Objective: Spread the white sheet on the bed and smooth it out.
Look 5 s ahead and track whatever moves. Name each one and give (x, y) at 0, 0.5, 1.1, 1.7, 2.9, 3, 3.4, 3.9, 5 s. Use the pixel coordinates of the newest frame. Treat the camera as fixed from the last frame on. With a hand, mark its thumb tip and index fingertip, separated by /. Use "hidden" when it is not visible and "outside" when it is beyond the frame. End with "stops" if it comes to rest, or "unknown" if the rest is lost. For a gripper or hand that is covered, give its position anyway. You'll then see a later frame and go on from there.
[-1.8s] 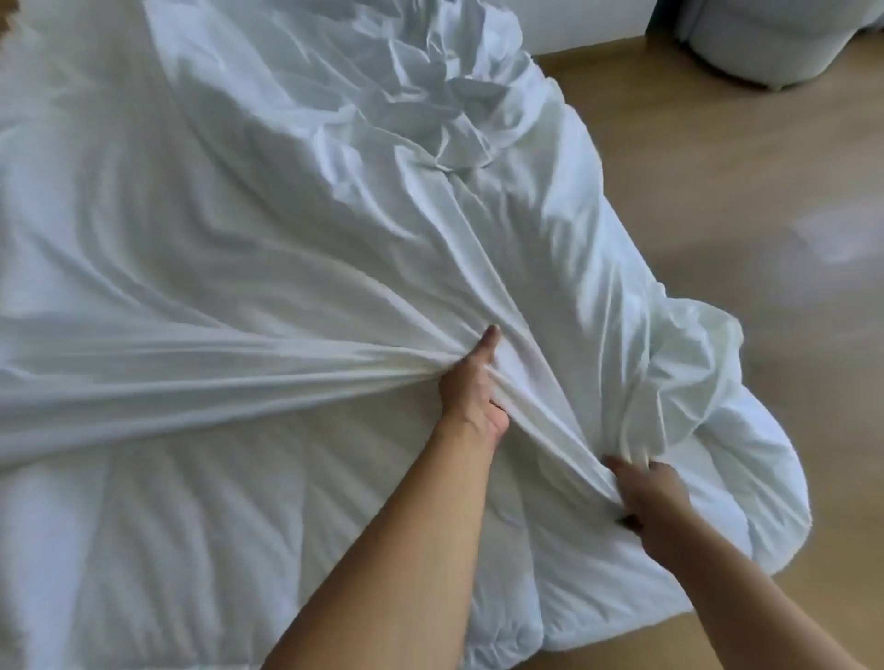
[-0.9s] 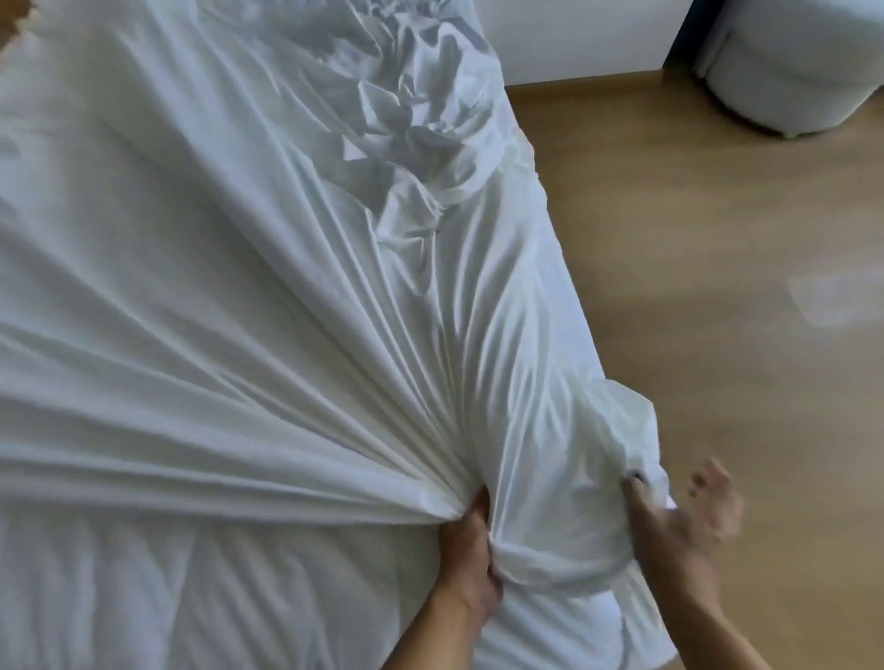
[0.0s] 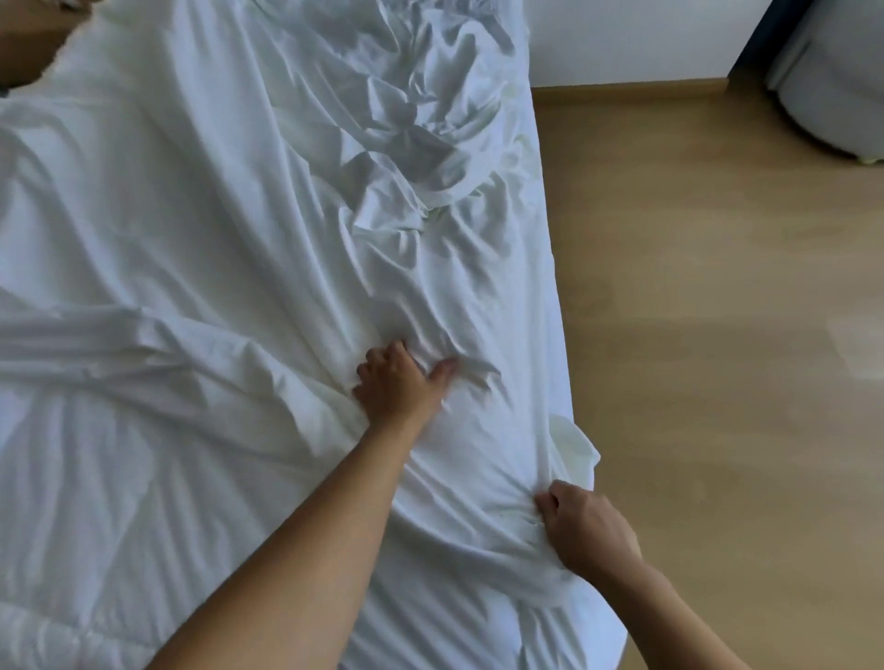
white sheet: (318, 283) (274, 260) (329, 247) (320, 220) (282, 229) (272, 239) (264, 241) (228, 247) (249, 230)
left hand: (447, 359)/(406, 350) (456, 456)/(436, 464) (413, 292)/(394, 290) (425, 295)/(421, 293) (256, 403)/(262, 405) (258, 409)/(265, 411) (254, 331)/(253, 327) (217, 397)/(216, 388) (192, 352)/(214, 341)
right hand: (543, 490)/(553, 517) (450, 334)/(468, 346) (457, 261)/(485, 257) (505, 342)/(528, 340) (420, 308)/(440, 287) (428, 319)/(428, 320) (484, 364)/(484, 365) (315, 320)/(321, 319) (353, 332)/(368, 334)

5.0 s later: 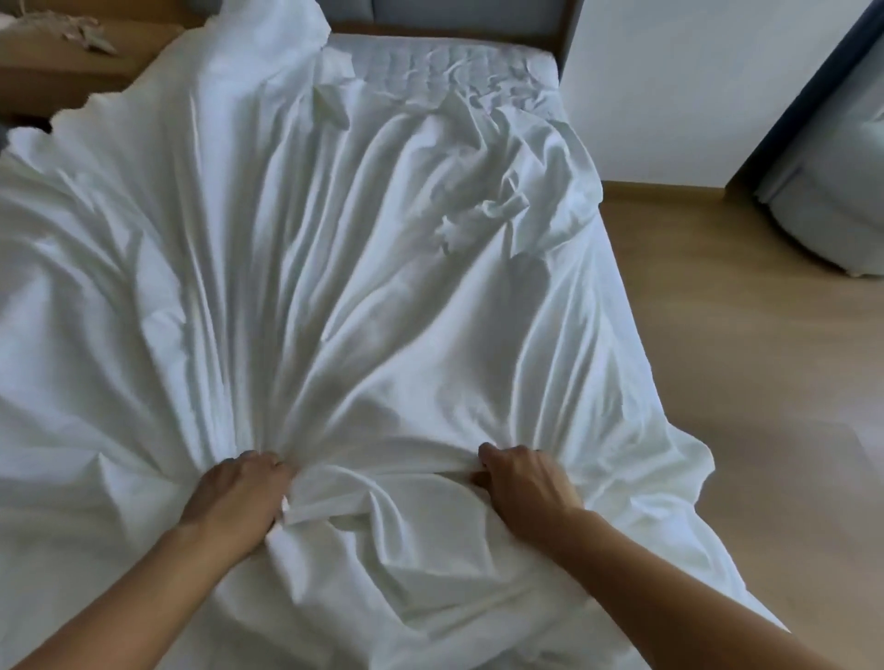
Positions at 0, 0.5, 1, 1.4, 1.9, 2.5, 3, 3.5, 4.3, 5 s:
white sheet: (352, 338) (409, 386) (505, 508) (562, 516) (470, 398) (323, 308) (323, 308) (323, 308) (356, 268) (361, 263)
left hand: (268, 496)/(292, 475) (565, 619)/(560, 525) outside outside (681, 621)/(657, 612) outside outside (631, 34)/(637, 35) (553, 149)/(544, 157) (455, 173)/(437, 177)
right hand: (476, 471)/(492, 474) (717, 652)/(741, 649) (823, 665)/outside outside outside outside outside outside (508, 115)/(491, 143) (549, 109)/(547, 107)

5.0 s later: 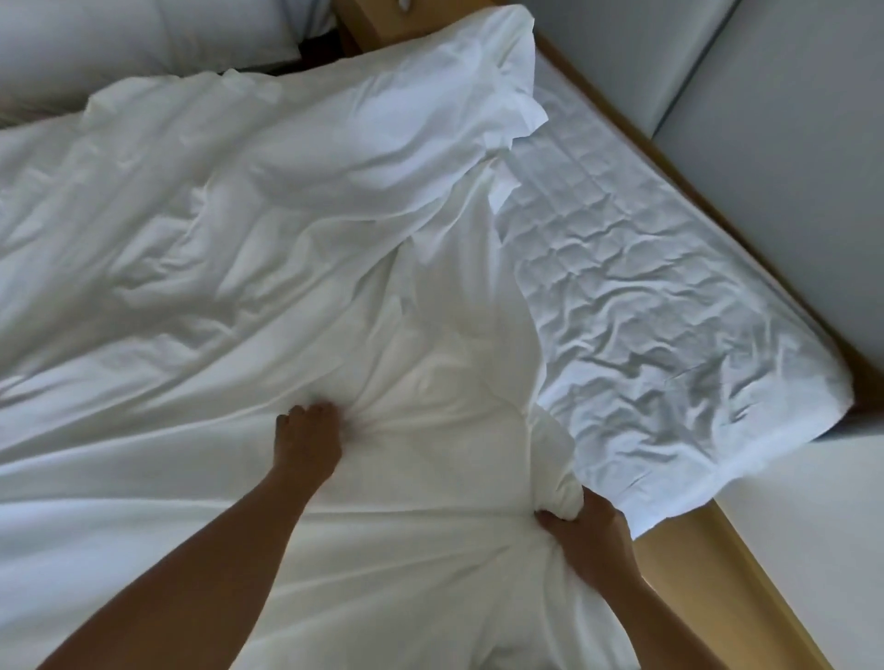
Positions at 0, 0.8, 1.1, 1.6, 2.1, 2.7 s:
white sheet: (283, 373) (273, 361) (287, 354) (284, 353) (309, 328) (318, 297)
left hand: (330, 434)/(322, 413) (384, 423)/(364, 406) (471, 420)/(477, 420) (393, 332)/(378, 293) (316, 283)/(299, 282) (312, 242)/(307, 251)
right hand: (538, 513)/(552, 505) (515, 520)/(537, 520) (483, 406)/(507, 394) (540, 440)/(544, 477) (452, 331)/(459, 340) (418, 305)/(436, 325)

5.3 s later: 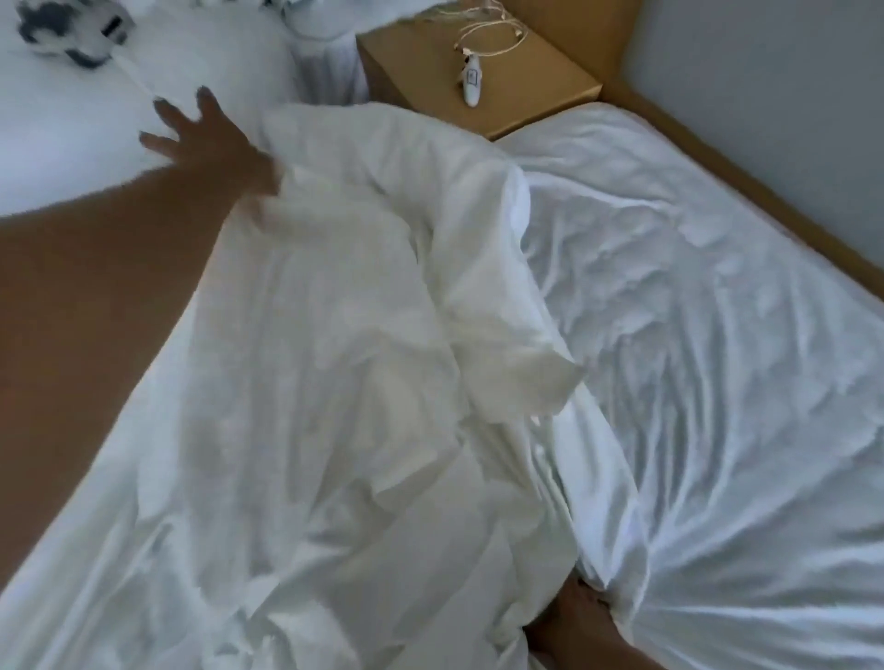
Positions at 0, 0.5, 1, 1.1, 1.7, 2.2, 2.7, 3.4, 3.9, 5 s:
white sheet: hidden (360, 440) (365, 437) (368, 431) (256, 614) outside outside outside outside outside

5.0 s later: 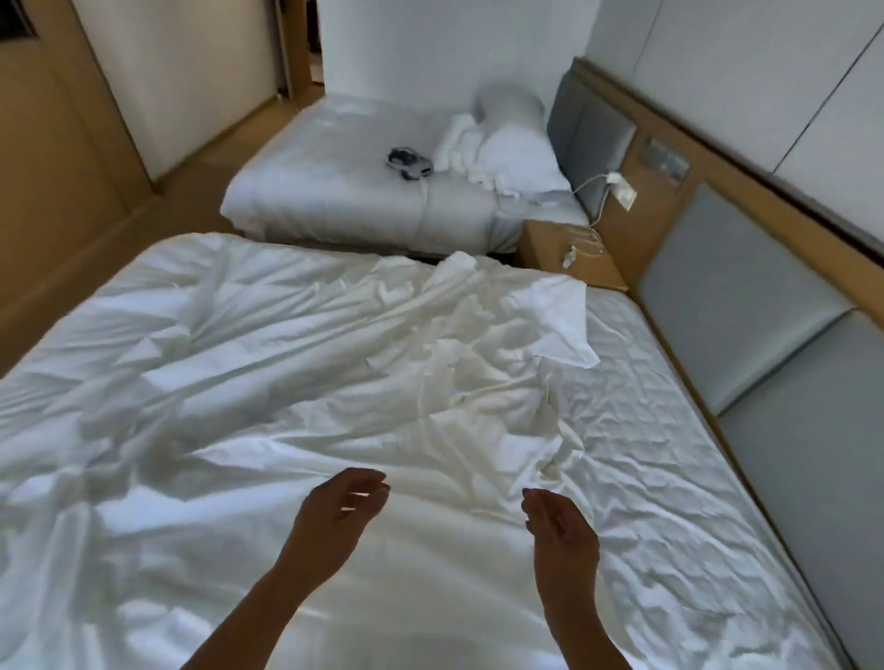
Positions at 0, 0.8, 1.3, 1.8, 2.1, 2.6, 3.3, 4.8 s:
left hand: (384, 494)/(387, 475) outside outside outside outside outside outside (258, 78)/(261, 83)
right hand: (524, 501)/(524, 498) (151, 605)/(148, 616) outside outside outside outside outside (258, 99)/(259, 100)

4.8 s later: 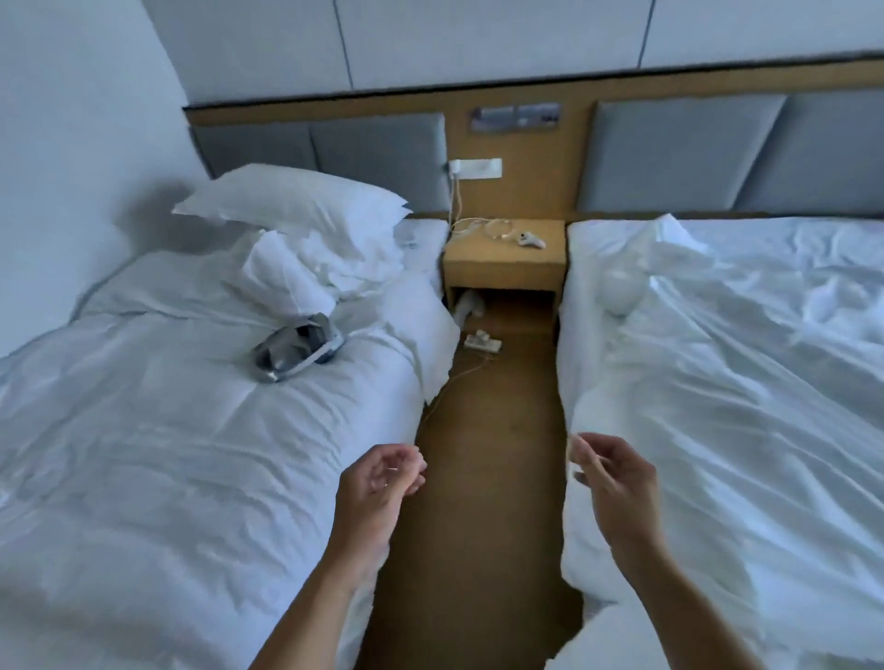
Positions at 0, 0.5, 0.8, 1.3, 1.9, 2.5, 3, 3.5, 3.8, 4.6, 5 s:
white sheet: (753, 435) (753, 435) (753, 435) (753, 435) (797, 381) (791, 334) (791, 331) (786, 334) (783, 328) (797, 337) (795, 328)
left hand: (421, 459)/(422, 459) (512, 302)/(513, 304) (558, 248)/(558, 247) (623, 245)/(615, 249) (612, 251)/(617, 247) (659, 204)/(656, 214) (662, 213)/(670, 209) (659, 212)/(657, 214) (671, 210)/(668, 216) (670, 205)/(662, 218) (653, 202)/(658, 206)
right hand: (577, 442)/(571, 442) (620, 324)/(620, 324) (627, 265)/(630, 265) (650, 279)/(660, 279) (633, 287)/(637, 295) (654, 199)/(653, 206) (622, 193)/(627, 200) (643, 200)/(642, 201) (612, 196)/(610, 200) (668, 203)/(666, 198) (681, 192)/(680, 195)

